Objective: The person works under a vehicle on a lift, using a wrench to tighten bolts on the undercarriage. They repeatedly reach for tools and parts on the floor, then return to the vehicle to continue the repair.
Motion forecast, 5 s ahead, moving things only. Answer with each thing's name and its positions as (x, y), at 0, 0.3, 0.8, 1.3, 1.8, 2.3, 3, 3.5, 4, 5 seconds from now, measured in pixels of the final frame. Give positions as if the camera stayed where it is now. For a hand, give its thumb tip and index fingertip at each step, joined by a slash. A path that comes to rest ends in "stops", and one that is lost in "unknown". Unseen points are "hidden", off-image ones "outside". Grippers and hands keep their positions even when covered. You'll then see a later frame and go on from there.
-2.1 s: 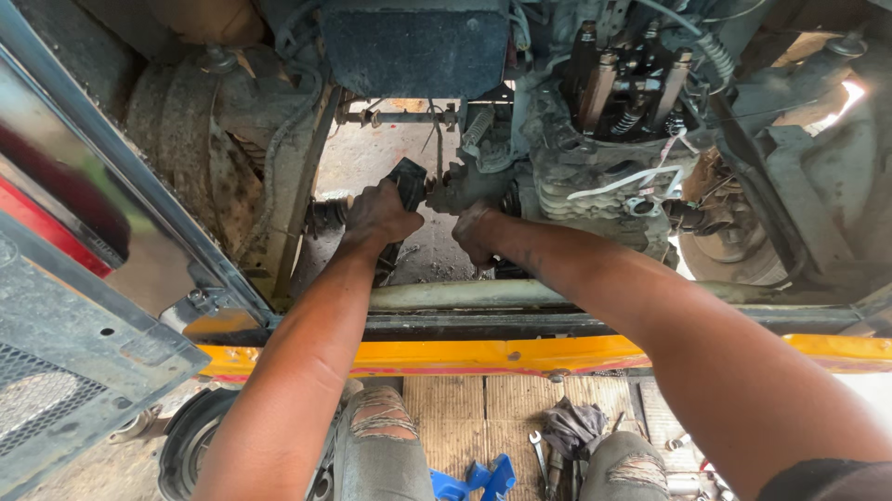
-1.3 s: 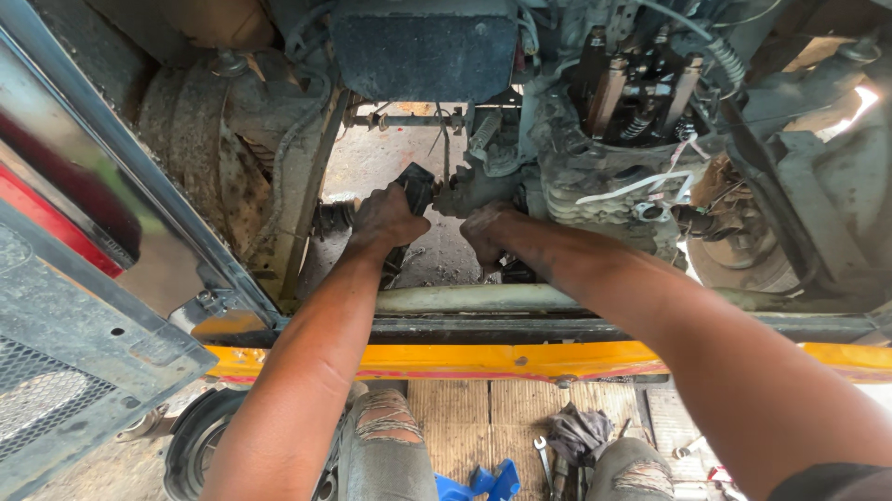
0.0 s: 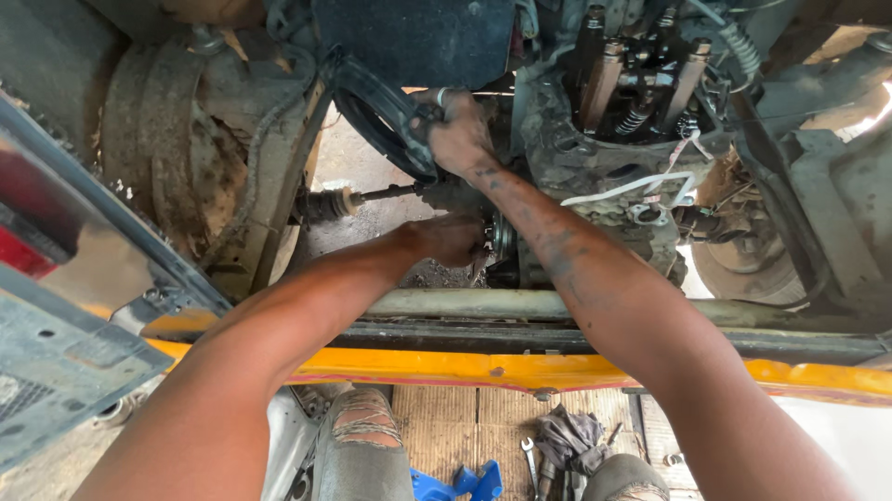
black ring-shaped engine cover: (383, 118) (383, 126) (387, 134) (389, 147) (373, 170) (418, 227) (437, 236) (414, 235) (485, 246) (505, 239)
finned engine block: (616, 174) (616, 174) (616, 174) (616, 174) (616, 174) (616, 174) (609, 168) (591, 169) (589, 172) (596, 176)
left hand: (477, 252)/(467, 261) (479, 272)/(480, 255) (479, 276)/(482, 263) (452, 286)/(440, 286) (356, 146)/(375, 162) (427, 181)/(429, 200) (459, 171)/(440, 197) (404, 145)/(402, 172) (473, 188)/(479, 204) (450, 168)/(453, 193)
right hand: (413, 123)/(413, 102) (412, 127)/(411, 105) (410, 134)/(405, 112) (413, 139)/(407, 121) (403, 168)/(395, 165) (453, 180)/(446, 173) (533, 214)/(524, 224) (597, 256)/(577, 246) (594, 252)/(581, 251) (590, 254)/(574, 246)

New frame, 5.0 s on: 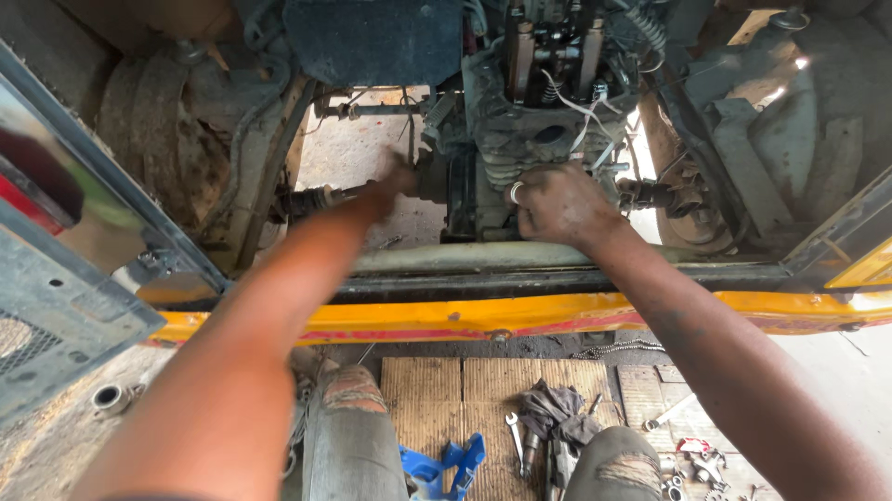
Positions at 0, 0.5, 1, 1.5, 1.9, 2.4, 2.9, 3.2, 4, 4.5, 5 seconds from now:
finned engine block: (538, 142) (537, 141) (539, 113) hidden hidden hidden hidden hidden hidden hidden hidden
slim metal socket wrench: hidden hidden hidden hidden hidden (666, 473) (666, 479) (694, 462) (690, 458) (688, 428) (688, 433)
small metal bolts: hidden hidden hidden hidden hidden (754, 480) (754, 480) (754, 480) (768, 482) (764, 479) (730, 462)
left hand: (418, 150)/(425, 176) (445, 152)/(464, 191) (483, 147)/(472, 128) (610, 385)/(626, 388) (562, 428)/(578, 418) (612, 451)/(615, 432) (677, 470)/(671, 457) (695, 475)/(690, 458) (678, 454)/(673, 452) (679, 432)/(681, 430) (675, 432)/(676, 432)
right hand: (532, 203)/(519, 199) (527, 209)/(525, 203) (532, 196)/(532, 185) unknown

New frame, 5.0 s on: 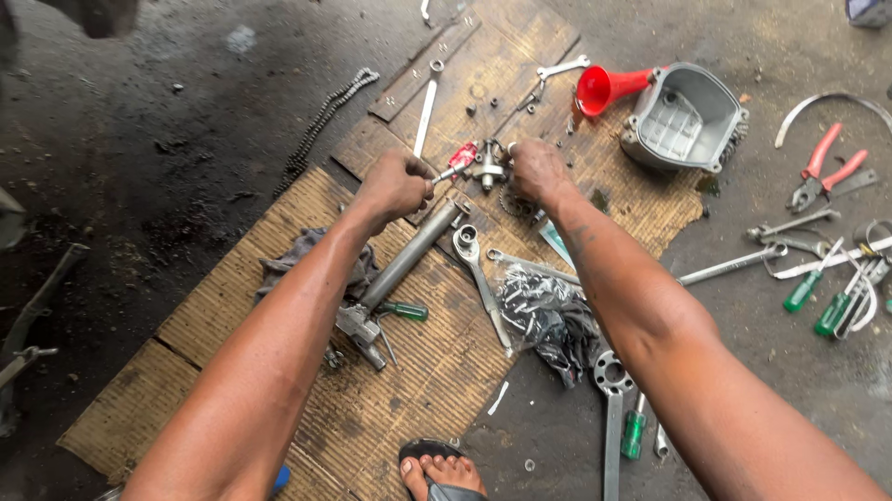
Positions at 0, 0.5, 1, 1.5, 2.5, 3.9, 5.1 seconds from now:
slim metal socket wrench: (446, 174) (422, 173) outside hidden outside outside outside
small metal bolts: (511, 156) (504, 128) outside hidden hidden hidden hidden
left hand: (427, 189)/(431, 187) (382, 202)/(388, 186) unknown
right hand: (521, 174)/(507, 168) (492, 129)/(493, 136) outside unknown

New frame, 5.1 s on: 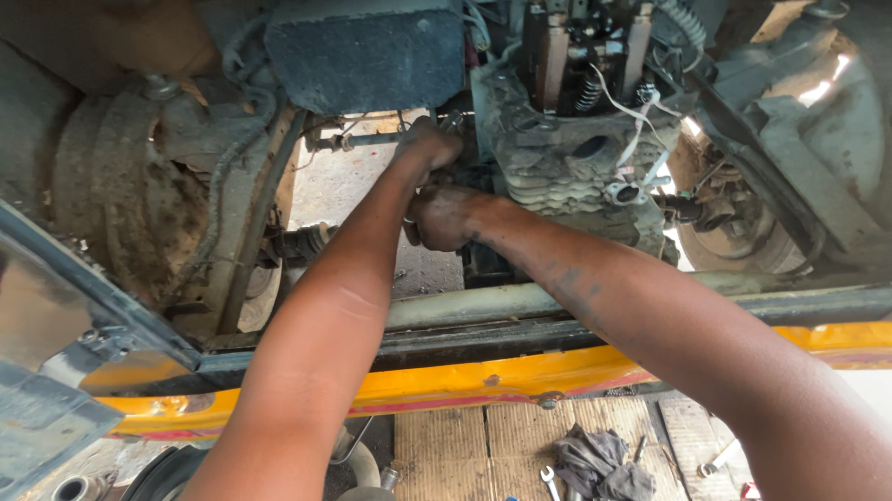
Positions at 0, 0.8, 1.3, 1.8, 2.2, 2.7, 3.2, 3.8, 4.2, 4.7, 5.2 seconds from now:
slim metal socket wrench: (449, 127) (442, 158) (446, 172) stops
left hand: (464, 132)/(444, 149) (434, 171)/(428, 153) (435, 173)/(430, 154) (427, 166)/(431, 154) (426, 174)/(427, 158) (426, 170)/(430, 158) (428, 169)/(432, 158) (425, 173)/(433, 158) (426, 173)/(436, 152) (428, 166)/(439, 154) (432, 168)/(440, 146)

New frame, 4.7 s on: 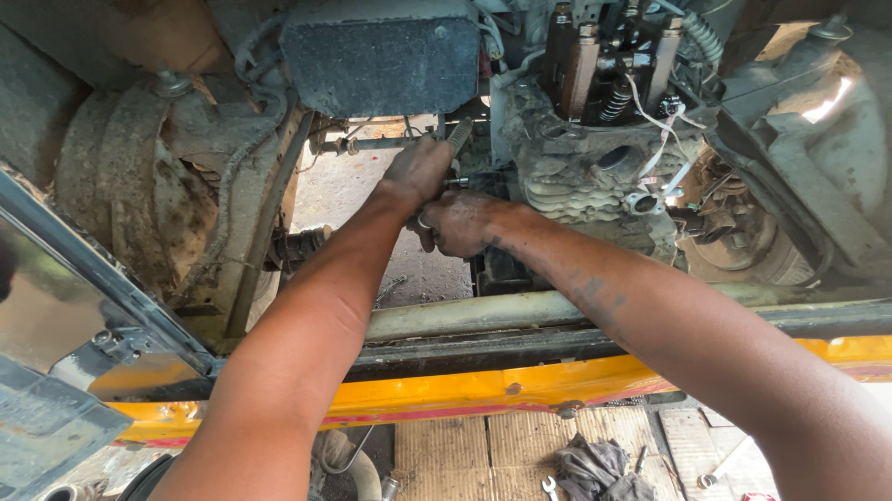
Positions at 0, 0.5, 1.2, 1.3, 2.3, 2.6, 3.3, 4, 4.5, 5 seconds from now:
left hand: (439, 173)/(449, 161) (443, 174)/(450, 153) (438, 182)/(448, 160) (444, 173)/(455, 151) (450, 181)/(450, 167) (454, 160)/(451, 162) (446, 180)/(449, 164) (447, 192)/(444, 179) (447, 186)/(448, 169) (453, 186)/(447, 160)

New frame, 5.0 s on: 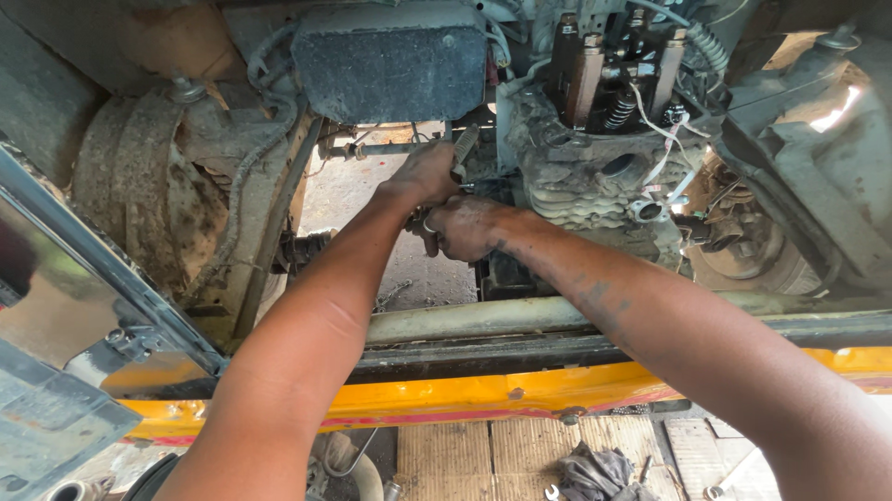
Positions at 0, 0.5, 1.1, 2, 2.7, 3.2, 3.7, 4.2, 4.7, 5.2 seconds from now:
slim metal socket wrench: (461, 185) (464, 182) (467, 188) (468, 185) (446, 180) (422, 161) (446, 171) (438, 209) (425, 176) (437, 188)
left hand: (455, 190)/(449, 164) (463, 177)/(458, 123) (460, 198)/(470, 125) (458, 188)/(448, 128) (448, 189)/(449, 163) (411, 168)/(413, 178) (442, 187)/(441, 182) (427, 234)/(420, 237) (462, 290)/(463, 298) (492, 291)/(496, 294)
right hand: (454, 244)/(437, 251) (454, 246)/(440, 251) (458, 246)/(440, 255) (461, 245)/(443, 255) (458, 236)/(440, 241) (478, 196)/(455, 188) (469, 180)/(448, 162) (473, 213)/(456, 209) (439, 205)/(445, 193) (438, 212)/(451, 211)

